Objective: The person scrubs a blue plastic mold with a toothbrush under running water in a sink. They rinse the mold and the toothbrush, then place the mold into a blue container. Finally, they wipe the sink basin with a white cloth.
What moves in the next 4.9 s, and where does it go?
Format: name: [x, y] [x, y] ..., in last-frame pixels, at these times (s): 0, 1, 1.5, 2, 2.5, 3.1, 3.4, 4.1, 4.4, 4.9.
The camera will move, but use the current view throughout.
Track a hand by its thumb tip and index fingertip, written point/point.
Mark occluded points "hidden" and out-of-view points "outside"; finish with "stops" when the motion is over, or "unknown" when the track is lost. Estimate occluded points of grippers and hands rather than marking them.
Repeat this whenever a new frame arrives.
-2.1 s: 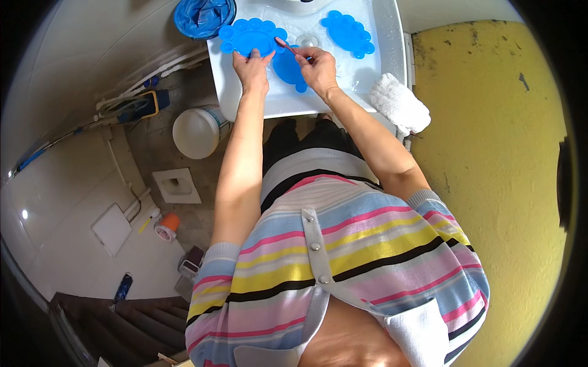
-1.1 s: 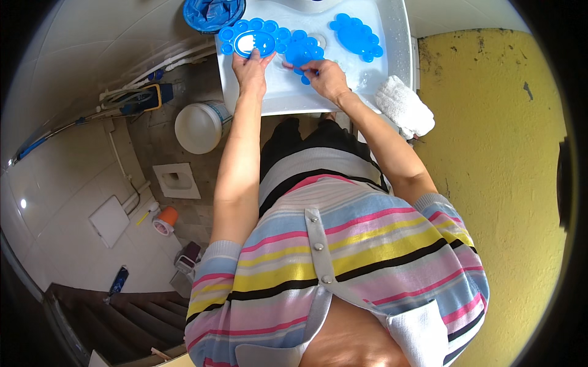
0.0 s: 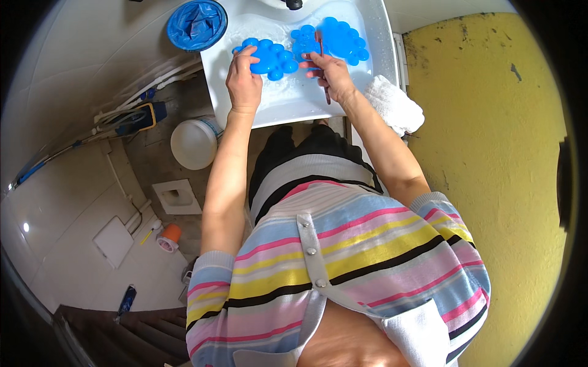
red toothbrush: [323, 66] [322, 60] [342, 79] [349, 83] [326, 59] [279, 57] [275, 59] [295, 44] [279, 66] [296, 65]
blue scalloped plastic mold: [266, 59] [280, 59] [301, 41] [307, 47] [295, 60] [271, 67] [265, 68] [267, 81] [270, 78] [262, 81]
left hand: [252, 66]/[256, 60] [262, 73]/[268, 53] [296, 52]/[294, 54] [295, 37]/[277, 18] [284, 59]/[280, 55] [264, 66]/[261, 52] [259, 67]/[256, 52] [260, 70]/[268, 61] [260, 73]/[261, 61] [260, 68]/[259, 66]
right hand: [310, 57]/[305, 60] [307, 60]/[303, 53] [332, 74]/[331, 69] [344, 76]/[338, 76] [328, 64]/[326, 55] [286, 63]/[273, 53] [279, 67]/[268, 56] [293, 54]/[281, 53] [279, 66]/[271, 61] [290, 69]/[272, 64]

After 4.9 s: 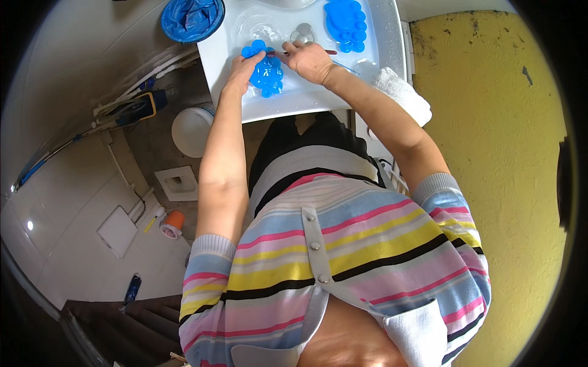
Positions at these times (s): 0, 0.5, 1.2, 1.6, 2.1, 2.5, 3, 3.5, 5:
red toothbrush: [299, 53] [281, 64] [289, 60] [301, 57] [307, 45] [282, 52] [295, 56] [286, 30] [302, 34]
blue scalloped plastic mold: [264, 70] [259, 58] [263, 56] [266, 54] [269, 52] [261, 48] [274, 59] [277, 52] [269, 51]
left hand: [261, 56]/[260, 54] [252, 45]/[256, 46] [252, 40]/[254, 41] [258, 46]/[255, 48] [257, 39]/[256, 42] [251, 39]/[251, 38] [258, 52]/[265, 54] [266, 40]/[265, 41] [274, 43]/[263, 35]
right hand: [293, 58]/[274, 52] [274, 57]/[266, 56] [283, 48]/[273, 44] [303, 60]/[295, 51] [299, 49]/[277, 38] [281, 47]/[271, 41] [293, 64]/[282, 50] [282, 40]/[285, 32] [283, 39]/[290, 38]

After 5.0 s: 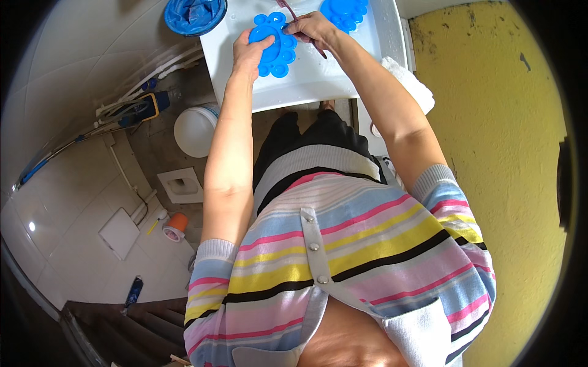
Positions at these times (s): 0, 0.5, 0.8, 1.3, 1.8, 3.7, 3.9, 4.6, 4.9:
red toothbrush: [302, 28] [294, 20] [295, 15] [295, 10] [301, 14] [292, 28] [289, 16] [303, 17] [309, 24]
blue scalloped plastic mold: [271, 44] [275, 39] [280, 38] [288, 39] [287, 36] [281, 40] [288, 48] [279, 51] [274, 51]
left hand: [275, 36]/[264, 29] [271, 41]/[262, 26] [275, 41]/[268, 24] [282, 40]/[278, 24] [276, 34]/[269, 25] [280, 45]/[274, 32] [281, 47]/[276, 37] [271, 43]/[267, 25] [267, 42]/[263, 26]
right hand: [284, 33]/[291, 32] [277, 35]/[284, 23] [277, 28]/[292, 23] [279, 26]/[291, 12] [294, 25]/[302, 15] [276, 16]/[279, 22] [276, 23]/[284, 26] [282, 20]/[284, 19] [286, 22]/[284, 20]

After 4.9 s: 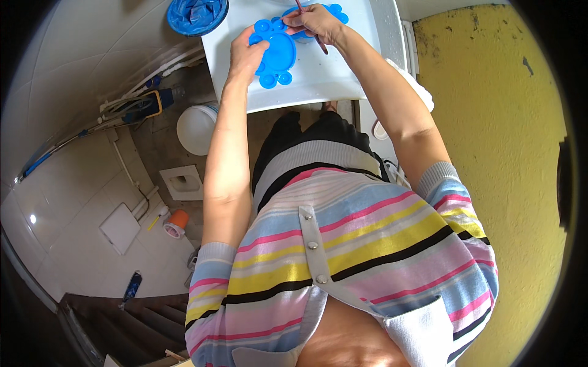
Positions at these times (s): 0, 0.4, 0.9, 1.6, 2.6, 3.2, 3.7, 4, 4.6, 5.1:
red toothbrush: [311, 26] [315, 27] [317, 30] [318, 31] [294, 30] [300, 31] [304, 34] [305, 37] [314, 39] [326, 49]
blue scalloped plastic mold: [276, 52] [279, 53] [279, 54] [288, 63] [274, 65] [276, 64] [275, 63] [276, 64] [298, 64] [279, 48]
left hand: [268, 43]/[265, 27] [272, 43]/[269, 25] [273, 45]/[269, 29] [282, 54]/[275, 47] [274, 54]/[271, 40] [277, 53]/[272, 38] [277, 52]/[275, 37] [277, 53]/[277, 37] [275, 64]/[268, 55] [271, 47]/[257, 48]
right hand: [288, 23]/[286, 21] [289, 23]/[290, 24] [295, 28]/[295, 29] [309, 36]/[305, 36] [282, 44]/[287, 39] [284, 41]/[287, 36] [285, 41]/[287, 37] [286, 44]/[290, 41] [317, 47]/[319, 44] [309, 49]/[311, 50]

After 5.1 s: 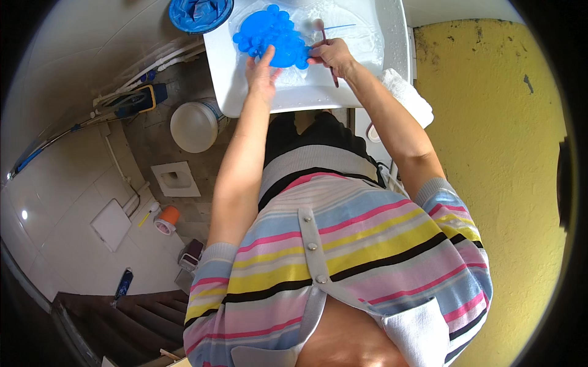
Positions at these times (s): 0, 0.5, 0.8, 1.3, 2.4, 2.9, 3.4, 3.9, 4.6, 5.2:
red toothbrush: [328, 53] [318, 51] [318, 51] [306, 47] [292, 48] [292, 48] [293, 56] [291, 57] [339, 42] [338, 47]
blue scalloped plastic mold: [281, 50] [270, 37] [270, 41] [258, 42] [268, 44] [270, 47] [279, 48] [281, 50] [295, 54] [261, 28]
left hand: [274, 49]/[258, 48] [274, 42]/[270, 33] [276, 46]/[270, 39] [272, 48]/[260, 40] [282, 53]/[274, 44] [281, 58]/[278, 46] [288, 59]/[287, 49] [288, 62]/[286, 52] [300, 61]/[296, 59] [284, 41]/[256, 13]
right hand: [311, 52]/[313, 53] [295, 50]/[299, 50] [300, 39]/[301, 46] [297, 43]/[298, 56] [295, 49]/[290, 44] [289, 51]/[284, 45] [294, 55]/[291, 55] [290, 49]/[285, 48] [337, 48]/[336, 44] [338, 52]/[336, 49]

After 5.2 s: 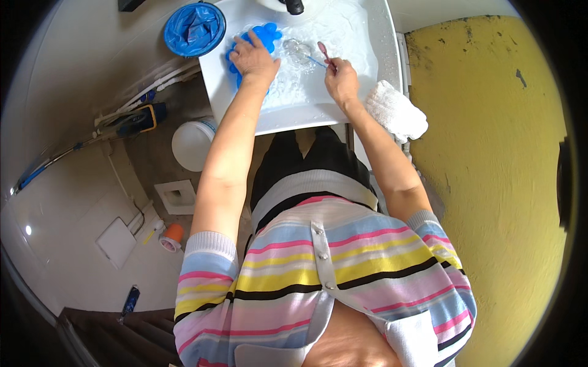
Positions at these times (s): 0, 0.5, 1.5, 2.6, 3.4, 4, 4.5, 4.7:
red toothbrush: [331, 62] [297, 73] [299, 56] [294, 51] [328, 68] [327, 72] [332, 64] [336, 66]
blue scalloped plastic mold: [254, 48] [257, 41] [256, 63] [268, 76] [293, 63] [291, 55] [284, 58] [303, 34]
blue scalloped plastic mold: [241, 70] [241, 70] [284, 51] [268, 79] [293, 66] [291, 58] [282, 61] [263, 54]
blue scalloped plastic mold: [257, 40] [258, 38] [254, 63] [267, 74] [291, 61] [290, 53] [283, 55] hidden
left hand: [277, 59]/[248, 33] [262, 55]/[245, 38] [242, 57]/[255, 46] [267, 87]/[274, 63] [285, 70]/[270, 54] [289, 75]/[262, 44] [274, 78]/[249, 51] [262, 74]/[246, 60]
right hand: [331, 67]/[329, 64] [293, 79]/[293, 80] [278, 61]/[287, 59] [281, 59]/[282, 55] [316, 47]/[316, 51] [320, 50]/[316, 57] [312, 53]/[316, 52] [324, 48]/[329, 52]

